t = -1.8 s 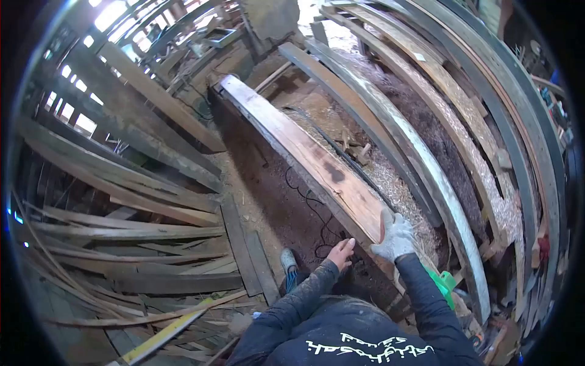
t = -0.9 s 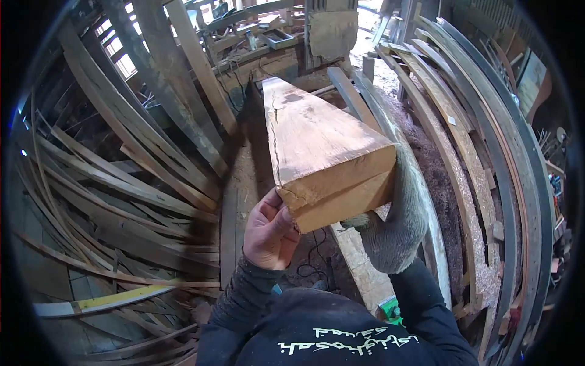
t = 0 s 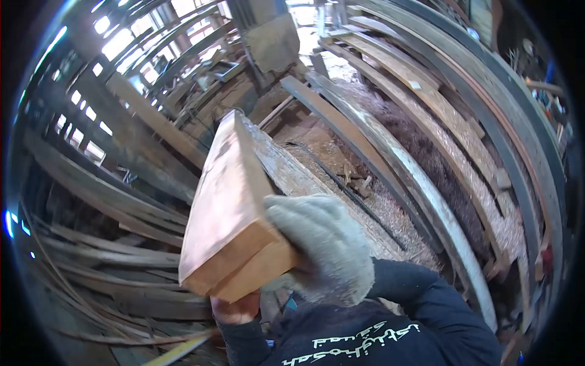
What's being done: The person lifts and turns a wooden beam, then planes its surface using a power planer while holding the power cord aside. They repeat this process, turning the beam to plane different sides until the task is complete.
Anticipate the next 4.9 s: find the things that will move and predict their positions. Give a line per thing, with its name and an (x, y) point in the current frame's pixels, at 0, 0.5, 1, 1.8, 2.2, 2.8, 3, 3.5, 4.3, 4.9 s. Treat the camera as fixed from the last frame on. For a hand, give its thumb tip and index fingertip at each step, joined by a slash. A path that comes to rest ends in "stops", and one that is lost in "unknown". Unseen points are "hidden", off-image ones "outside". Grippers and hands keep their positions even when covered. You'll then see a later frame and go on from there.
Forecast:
reddish wooden beam with dark stain: (229, 197) (222, 201) (284, 171) (309, 179) (325, 202) stops
green electric planer: (402, 310) (402, 310) (402, 310) (402, 310) (402, 310) (413, 299) (398, 285) (367, 255) (374, 273) (330, 233)
green power cord: hidden hidden hidden hidden hidden (420, 334) (420, 334) (420, 334) (415, 329) (416, 303)
left hand: (215, 293)/(220, 255) (215, 293)/(217, 263) (241, 269)/(248, 236) (363, 277)/(359, 260) (346, 274)/(341, 262) (346, 291)/(347, 289) (357, 301)/(358, 297) (354, 297)/(354, 294) (365, 306)/(367, 300) (383, 307)/(391, 293)
right hand: (274, 274)/(273, 209) (281, 277)/(282, 211) (293, 263)/(324, 176) (414, 248)/(393, 253) (425, 277)/(428, 272) (432, 311)/(431, 311) (410, 300)/(416, 294) (384, 270)/(395, 267) (398, 286)/(405, 280) (343, 235)/(355, 236)

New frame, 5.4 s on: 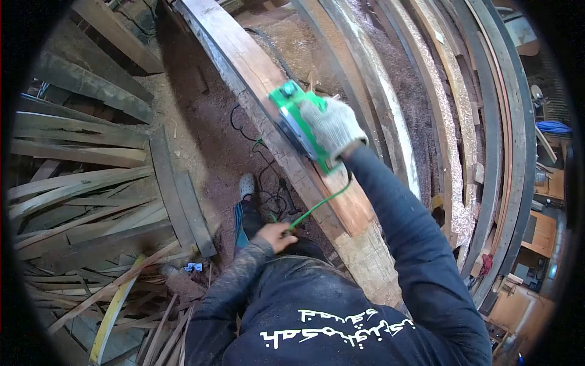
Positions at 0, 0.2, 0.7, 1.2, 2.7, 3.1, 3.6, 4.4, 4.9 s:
green electric planer: (303, 124) (348, 195) (361, 206) (324, 138) (325, 175) (352, 228) (249, 80) (205, 20) (195, 7)
green power cord: (315, 207) (302, 234) (299, 235) (274, 208) (273, 228) (303, 247) (239, 171) (195, 98) (192, 81)
left hand: (295, 240)/(293, 232) (263, 230)/(260, 226) (258, 217)/(261, 208) (221, 209)/(220, 198) (215, 225)/(209, 214) (256, 240)/(253, 231) (139, 142)/(134, 130) (112, 75)/(111, 66) (116, 50)/(117, 40)
right hand: (302, 112)/(308, 113) (360, 200)/(363, 193) (371, 216)/(376, 210) (329, 128)/(338, 134) (335, 173)/(343, 169) (366, 240)/(371, 233) (249, 61)/(259, 76) (200, 5)/(211, 13) outside/(202, 2)

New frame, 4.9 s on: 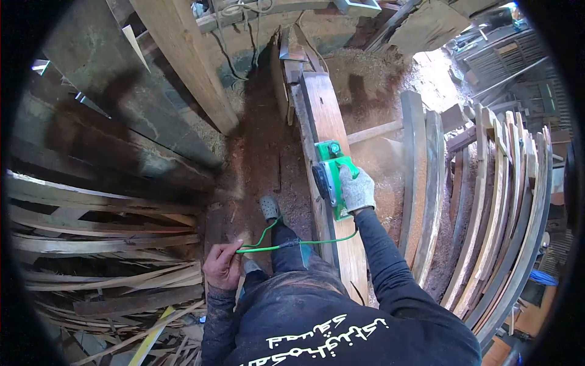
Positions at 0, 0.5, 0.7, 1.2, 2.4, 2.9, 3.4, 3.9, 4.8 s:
green electric planer: (335, 178) (326, 139) (321, 124) (314, 88) (355, 285) (352, 214) (342, 160) (333, 116) (341, 130)
green power cord: (291, 244) (282, 211) (279, 200) (280, 178) (296, 320) (294, 265) (298, 209) (288, 187) (282, 203)
left hand: (237, 253)/(240, 240) (238, 240)/(235, 227) (237, 237)/(236, 223) (254, 227)/(251, 214) (255, 312)/(259, 306) (244, 268)/(249, 258) (249, 228)/(251, 216) (247, 221)/(246, 209) (237, 237)/(236, 224)
right hand: (343, 167)/(346, 179) (330, 123)/(338, 133) (325, 106)/(333, 117) (319, 72)/(317, 69) (368, 287)/(367, 287) (365, 209)/(366, 214) (352, 149)/(356, 159) (338, 98)/(341, 112) (351, 115)/(348, 114)

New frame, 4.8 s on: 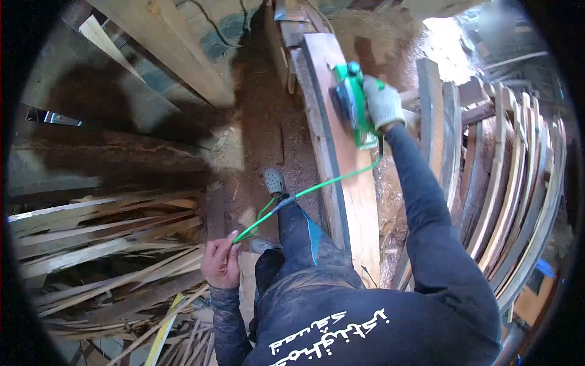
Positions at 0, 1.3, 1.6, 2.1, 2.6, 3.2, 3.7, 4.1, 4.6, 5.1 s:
green electric planer: (355, 103) (382, 202) (373, 138) (348, 52) (359, 143) (360, 276) (359, 220) (352, 178) (336, 110) (321, 51)
green power cord: (288, 200) (316, 263) (308, 220) (301, 170) (280, 225) (304, 317) (299, 281) (291, 248) (280, 206) (290, 167)
left hand: (238, 245)/(235, 232) (262, 274)/(266, 266) (255, 252)/(257, 241) (262, 232)/(261, 219) (218, 254)/(218, 244) (263, 308)/(265, 303) (247, 285)/(249, 277) (239, 260)/(239, 250) (236, 246)/(234, 234) (265, 232)/(260, 217)
right hand: (367, 87)/(363, 84) (395, 196)/(394, 199) (380, 127)/(380, 136) (345, 34)/(347, 41) (377, 126)/(366, 136) (372, 285)/(371, 282) (372, 219)/(372, 219) (366, 171)/(367, 179) (344, 89)/(347, 103) (329, 31)/(326, 30)

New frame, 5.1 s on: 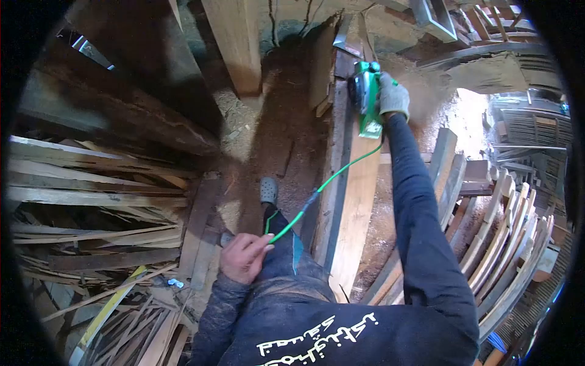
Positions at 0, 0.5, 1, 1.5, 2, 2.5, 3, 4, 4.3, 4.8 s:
reddish wooden beam with dark stain: (360, 192) (360, 192) (360, 192) (360, 192) (360, 192) (360, 192) (314, 342) outside stops
green electric planer: (367, 97) (363, 279) outside outside outside outside outside stops
green power cord: (311, 199) (274, 265) (268, 356) hidden hidden hidden hidden hidden hidden hidden
left hand: (269, 250)/(271, 236) (220, 267)/(221, 262) (245, 335)/(250, 332) (292, 351)/(301, 348) (302, 360)/(314, 354) (293, 361)/(301, 353) (297, 361)/(290, 348) outside outside outside
right hand: (382, 82)/(379, 78) (382, 220)/(381, 215) outside outside outside outside outside outside outside outside

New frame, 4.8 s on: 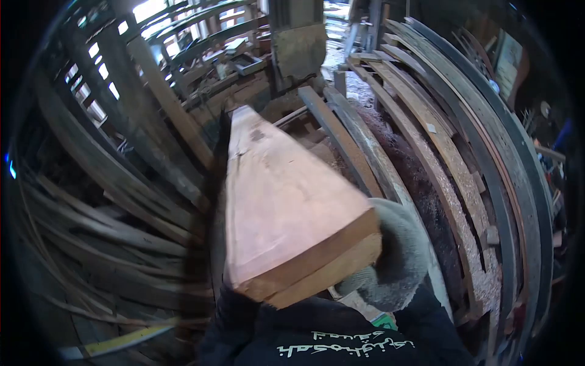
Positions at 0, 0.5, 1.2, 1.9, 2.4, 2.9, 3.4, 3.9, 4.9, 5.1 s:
reddish wooden beam with dark stain: (288, 201) (239, 198) (270, 209) (302, 189) (307, 187) (309, 212) (318, 227) (319, 229) (275, 168) (275, 168)
green electric planer: (385, 321) (385, 321) (385, 321) (385, 321) (385, 321) (385, 321) (388, 324) (386, 317) (263, 185) (243, 156)
left hand: (259, 235)/(275, 215) (308, 210)/(322, 199) (262, 230)/(278, 210) (253, 246)/(271, 214) (260, 242)/(277, 214) (318, 263)/(310, 251) (327, 245)/(296, 233) (325, 246)/(296, 231) (237, 264)/(228, 265) (220, 256)/(211, 257)
right hand: (324, 278)/(354, 205) (341, 294)/(345, 218) (336, 278)/(353, 216) (342, 273)/(378, 205) (353, 261)/(380, 208) (406, 279)/(380, 281) (396, 335)/(406, 330) (394, 342)/(399, 332) (300, 205)/(310, 211) (276, 170)/(284, 176)

